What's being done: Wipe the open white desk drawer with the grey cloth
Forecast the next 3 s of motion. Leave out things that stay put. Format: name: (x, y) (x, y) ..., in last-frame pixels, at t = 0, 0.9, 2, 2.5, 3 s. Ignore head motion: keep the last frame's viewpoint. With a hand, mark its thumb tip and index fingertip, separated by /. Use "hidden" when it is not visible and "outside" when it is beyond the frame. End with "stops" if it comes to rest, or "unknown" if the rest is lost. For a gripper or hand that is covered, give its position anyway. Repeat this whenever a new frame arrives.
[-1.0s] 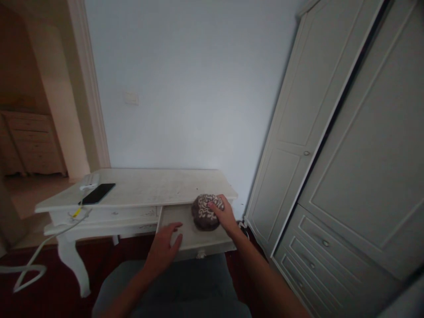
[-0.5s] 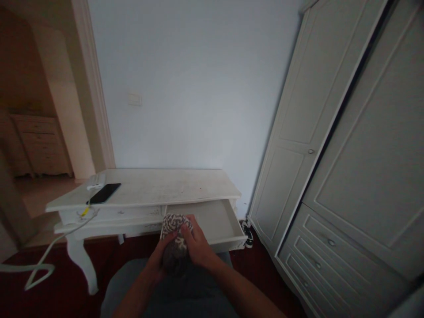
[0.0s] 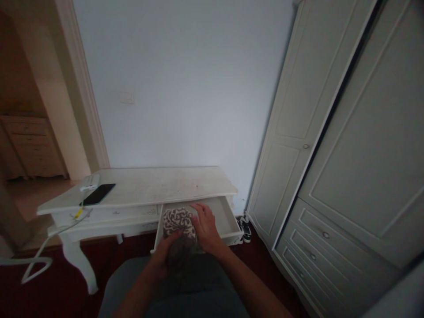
grey patterned cloth: (179, 237) (159, 220) (148, 238) (150, 227) (172, 269)
left hand: (182, 228)/(183, 224) (163, 229)/(158, 214) (148, 248)/(148, 230) (155, 235)/(152, 222) (163, 273)/(173, 251)
right hand: (194, 217)/(192, 206) (196, 233)/(202, 235) (199, 232)/(204, 237) stops

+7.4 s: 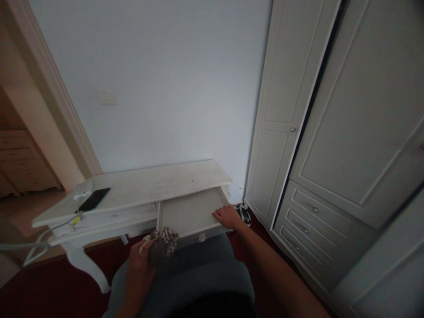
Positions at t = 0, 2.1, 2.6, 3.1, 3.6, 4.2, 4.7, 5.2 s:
grey patterned cloth: (163, 246) hidden (212, 241) (171, 258) (201, 248) (192, 241) (211, 220) (211, 216)
right hand: (213, 214)/(217, 217) (213, 213)/(218, 217) (214, 213)/(218, 217) (213, 213)/(217, 217) (213, 213)/(218, 218) (214, 213)/(218, 218) (217, 205)/(216, 209) (188, 224)/(189, 213)

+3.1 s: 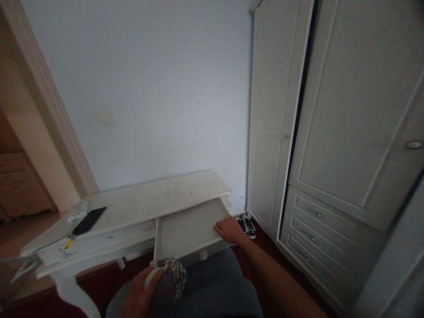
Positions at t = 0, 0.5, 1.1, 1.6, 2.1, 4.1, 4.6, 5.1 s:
grey patterned cloth: (170, 282) (202, 267) (192, 260) (211, 235) (210, 230) (183, 242) (180, 243) (182, 239)
left hand: (148, 295)/(161, 271) (183, 270)/(197, 256) (173, 269)/(184, 249) (207, 242)/(206, 227) unknown
right hand: (213, 227)/(218, 231) (214, 227)/(219, 231) (214, 227)/(218, 231) (217, 217)/(217, 222) (186, 241)/(187, 229) (177, 257)/(185, 227) (185, 266)/(182, 236) (184, 256)/(183, 240)

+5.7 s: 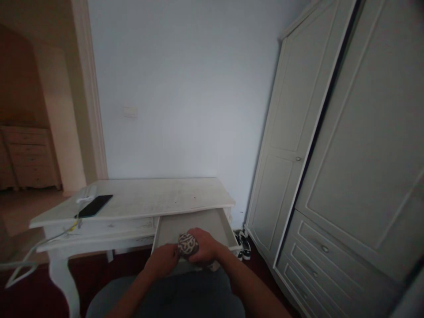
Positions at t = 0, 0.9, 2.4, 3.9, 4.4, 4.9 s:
grey patterned cloth: (187, 246) (184, 251) (201, 251) (203, 255) (244, 243) (188, 257)
right hand: (188, 263)/(185, 238) (183, 273)/(184, 243) (198, 268)/(202, 242) (199, 271)/(202, 245) (242, 251)/(241, 233) (185, 274)/(192, 247)

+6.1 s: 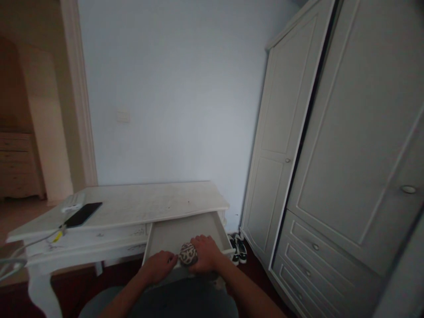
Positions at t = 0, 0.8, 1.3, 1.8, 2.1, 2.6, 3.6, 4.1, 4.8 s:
grey patterned cloth: (188, 255) (194, 257) (216, 253) (180, 256) (186, 258) (208, 250) (215, 247) (199, 251) (204, 252)
right hand: (188, 273)/(191, 246) (195, 276)/(192, 248) (214, 268)/(216, 246) (179, 276)/(183, 250) (185, 280)/(185, 250) (209, 266)/(209, 244) (216, 260)/(215, 243) (200, 267)/(201, 245) (202, 270)/(204, 245)

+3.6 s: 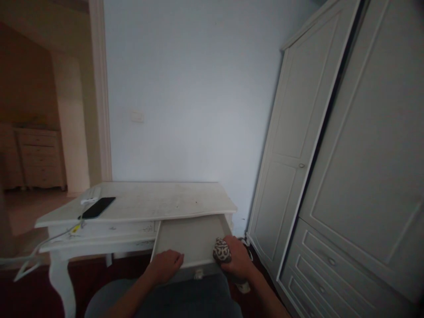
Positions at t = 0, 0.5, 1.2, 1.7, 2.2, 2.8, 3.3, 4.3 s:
grey patterned cloth: (222, 252) (206, 254) (211, 256) (217, 253) (205, 258) (215, 255) (211, 256) (204, 271)
right hand: (223, 266)/(222, 248) (207, 271)/(207, 248) (209, 275)/(211, 249) (217, 270)/(216, 249) (204, 276)/(206, 250) (215, 273)/(214, 249) (209, 276)/(212, 249) (201, 284)/(207, 260)

